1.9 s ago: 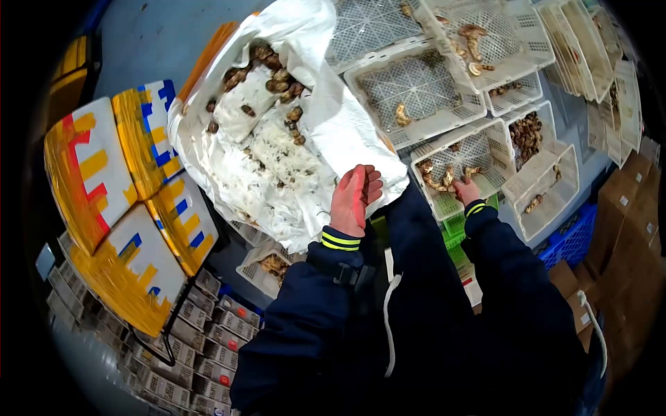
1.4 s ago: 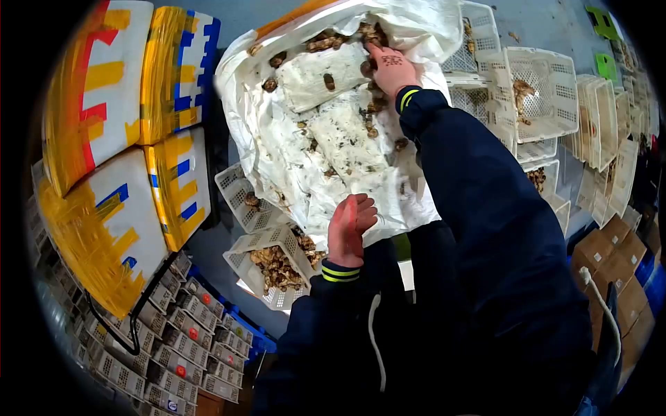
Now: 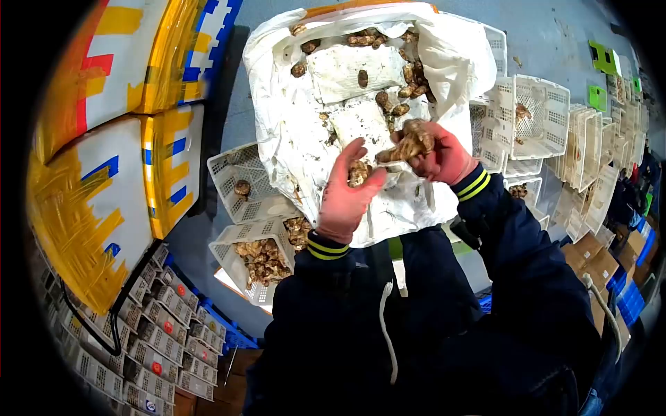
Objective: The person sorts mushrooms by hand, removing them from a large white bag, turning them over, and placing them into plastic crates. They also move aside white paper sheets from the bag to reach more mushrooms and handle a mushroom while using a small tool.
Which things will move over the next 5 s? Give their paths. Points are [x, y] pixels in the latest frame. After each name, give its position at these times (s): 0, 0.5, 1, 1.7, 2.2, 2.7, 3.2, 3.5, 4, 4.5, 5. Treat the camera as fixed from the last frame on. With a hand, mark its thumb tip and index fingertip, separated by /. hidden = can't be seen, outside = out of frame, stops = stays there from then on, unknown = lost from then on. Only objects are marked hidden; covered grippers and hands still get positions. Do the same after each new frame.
large brown-capped mushroom: [408, 144] [426, 166] [444, 170] [287, 301] hidden hidden hidden hidden hidden hidden hidden
stubby pale mushroom: [359, 174] [421, 224] [433, 220] [267, 298] [322, 204] [388, 171] [491, 185] [519, 192] [522, 194] [509, 193] [509, 201]
left hand: [380, 168]/[362, 143] [410, 185]/[430, 199] [426, 183]/[441, 189] [271, 296]/[274, 291] [296, 199]/[306, 177] [338, 187]/[359, 161] [419, 176]/[427, 172] [463, 177]/[465, 177] [509, 207]/[503, 187] [501, 191]/[499, 191] [494, 196]/[492, 198]
right hand: [418, 142]/[400, 119] [437, 183]/[424, 150] [458, 185]/[445, 158] [410, 121]/[409, 110] [405, 92]/[402, 76] [392, 178]/[377, 158] [501, 182]/[488, 168] [536, 191]/[518, 176] [532, 197]/[523, 183] [519, 208]/[520, 180] [509, 205]/[512, 191]

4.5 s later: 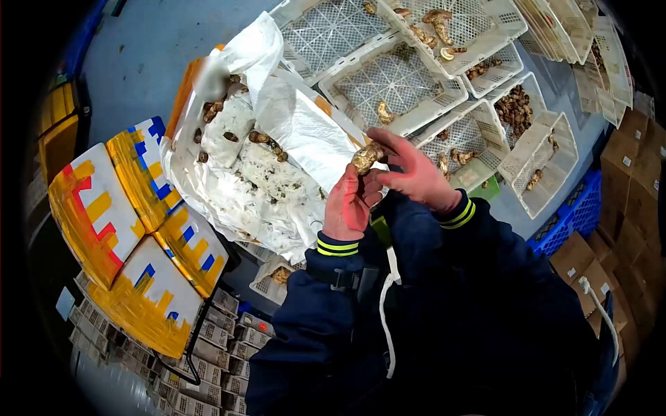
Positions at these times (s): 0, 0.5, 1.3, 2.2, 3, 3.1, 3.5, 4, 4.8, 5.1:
stubby pale mushroom: [366, 158] [428, 146] hidden hidden hidden hidden hidden hidden hidden hidden
small tan mushroom: hidden hidden [242, 106] [255, 223] [263, 219] [262, 222] [260, 226] [239, 246] [210, 361] [205, 359]
broad-capped brown mushroom: hidden hidden hidden hidden [255, 105] [258, 104] [244, 118] [194, 210] [189, 356] [200, 351]
left hand: [350, 165]/[367, 158] [368, 166]/[383, 163] [270, 219]/[287, 206] [237, 210]/[252, 197] [245, 202]/[260, 196] [244, 208]/[257, 198] [243, 211]/[253, 201] [218, 231]/[228, 219] [175, 359]/[172, 330] [182, 362]/[178, 340]
right hand: [382, 171]/[374, 131] [428, 152]/[427, 131] [238, 110]/[237, 96] [253, 96]/[249, 91] [258, 112]/[249, 98] [259, 109]/[249, 95] [244, 125]/[242, 107] [200, 227]/[187, 193] [199, 377]/[181, 350] [207, 356]/[204, 335]

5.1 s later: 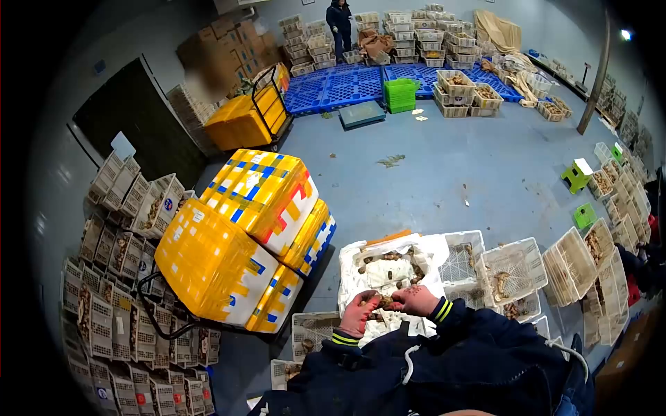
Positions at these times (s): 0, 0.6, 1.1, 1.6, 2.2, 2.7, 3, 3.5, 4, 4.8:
small tan mushroom: [373, 310] [362, 307] hidden hidden hidden [363, 313] [369, 314] [343, 293] [358, 298] [360, 307]
broad-capped brown mushroom: [387, 302] [364, 292] [377, 297] [379, 303] [381, 305] [367, 299] [376, 299] [345, 274] [364, 271] [420, 230]
left hand: [377, 295]/[376, 291] [361, 287]/[356, 283] [370, 290]/[367, 287] [371, 295]/[370, 291] [370, 297]/[372, 294] [353, 294]/[358, 288] [363, 293]/[365, 288] [329, 276]/[334, 267] [349, 273]/[356, 265] [347, 286]/[361, 284]
right hand: [389, 305]/[396, 299] [386, 294]/[383, 282] [384, 300]/[390, 295] [388, 305]/[389, 297] [393, 304]/[389, 297] [385, 301]/[384, 289] [384, 302]/[389, 296] [388, 272]/[386, 261] [374, 278]/[368, 255] [427, 235]/[414, 221]

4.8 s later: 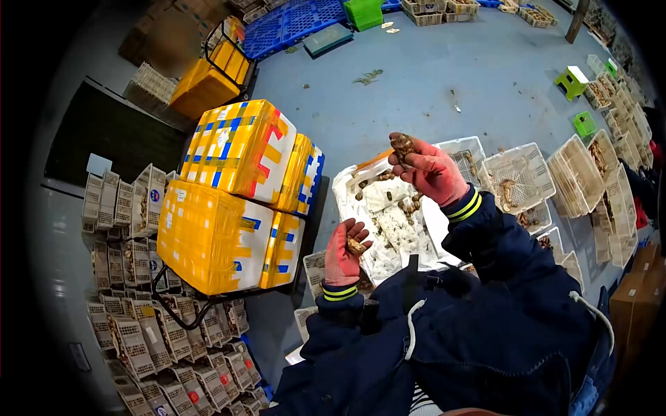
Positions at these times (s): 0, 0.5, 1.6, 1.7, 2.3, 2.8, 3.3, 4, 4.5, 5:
small tan mushroom: [356, 246] [371, 239] [365, 230] [365, 231] [371, 235] [364, 237] [374, 238] [392, 223] [474, 214] [546, 256]
broad-capped brown mushroom: [404, 148] [381, 188] [368, 207] [368, 207] [365, 212] [412, 155] [432, 155] [436, 185] [507, 185] [507, 185]
left hand: [337, 226]/[352, 220] [355, 217]/[368, 210] [354, 208]/[358, 194] [355, 209]/[358, 196] [356, 211]/[361, 201] [347, 215]/[360, 209] [358, 215]/[372, 211] [367, 201]/[387, 198] [458, 202]/[466, 205] [465, 217]/[471, 224]
right hand: [413, 153]/[394, 138] [391, 199]/[375, 170] [379, 209]/[378, 192] [380, 210]/[384, 196] [377, 211]/[362, 196] [420, 164]/[405, 138] [439, 162]/[422, 136] [433, 194]/[425, 167] [476, 223]/[474, 204] [547, 252]/[547, 253]

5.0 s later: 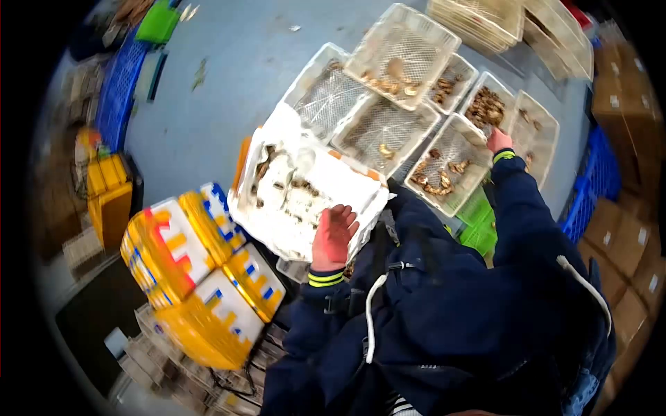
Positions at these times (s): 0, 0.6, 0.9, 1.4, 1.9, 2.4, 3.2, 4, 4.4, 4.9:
handful of small mushrooms: hidden hidden hidden [323, 235] [328, 228] [329, 233] [330, 241] [318, 252] stops
left hand: [324, 211]/[342, 205] [304, 259]/[314, 247] [301, 259]/[309, 250] [292, 235]/[297, 226] [297, 231]/[303, 223] [301, 233]/[300, 224] [302, 240]/[307, 234] [288, 253]/[292, 245] [290, 249]/[294, 241] [294, 253]/[298, 245]
right hand: [487, 125]/[488, 126] [300, 187]/[299, 186] [296, 168]/[288, 166] [296, 192]/[289, 185] [300, 212]/[299, 203] [297, 221]/[297, 216] [295, 186]/[294, 178] [279, 185]/[278, 180] [305, 157]/[308, 151] [304, 160]/[306, 154]

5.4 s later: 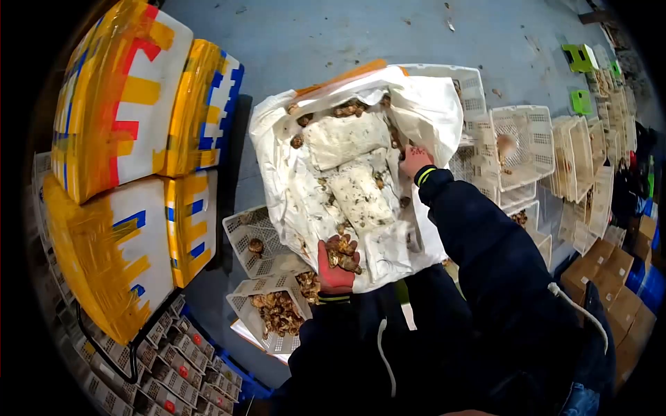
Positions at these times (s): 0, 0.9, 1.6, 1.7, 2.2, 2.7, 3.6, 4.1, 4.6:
handful of small mushrooms: [342, 254] [480, 245] [540, 255] [531, 234] [531, 234] hidden hidden hidden hidden
small dark mushroom: hidden hidden hidden hidden hidden hidden [489, 233] [505, 175] hidden
left hand: [318, 241]/[335, 235] [512, 240]/[502, 228] [520, 256]/[516, 260] [509, 254]/[505, 258] [440, 220]/[438, 223] [439, 215]/[433, 213] [442, 216]/[437, 214] [441, 220]/[433, 217] [350, 254]/[353, 252]
right hand: [403, 156]/[405, 147] [502, 249]/[500, 232] [555, 260]/[548, 252] [545, 254]/[544, 253] [519, 240]/[516, 238] [490, 228]/[488, 228] [490, 234]/[492, 229] [507, 177]/[501, 172] [374, 115]/[377, 105]

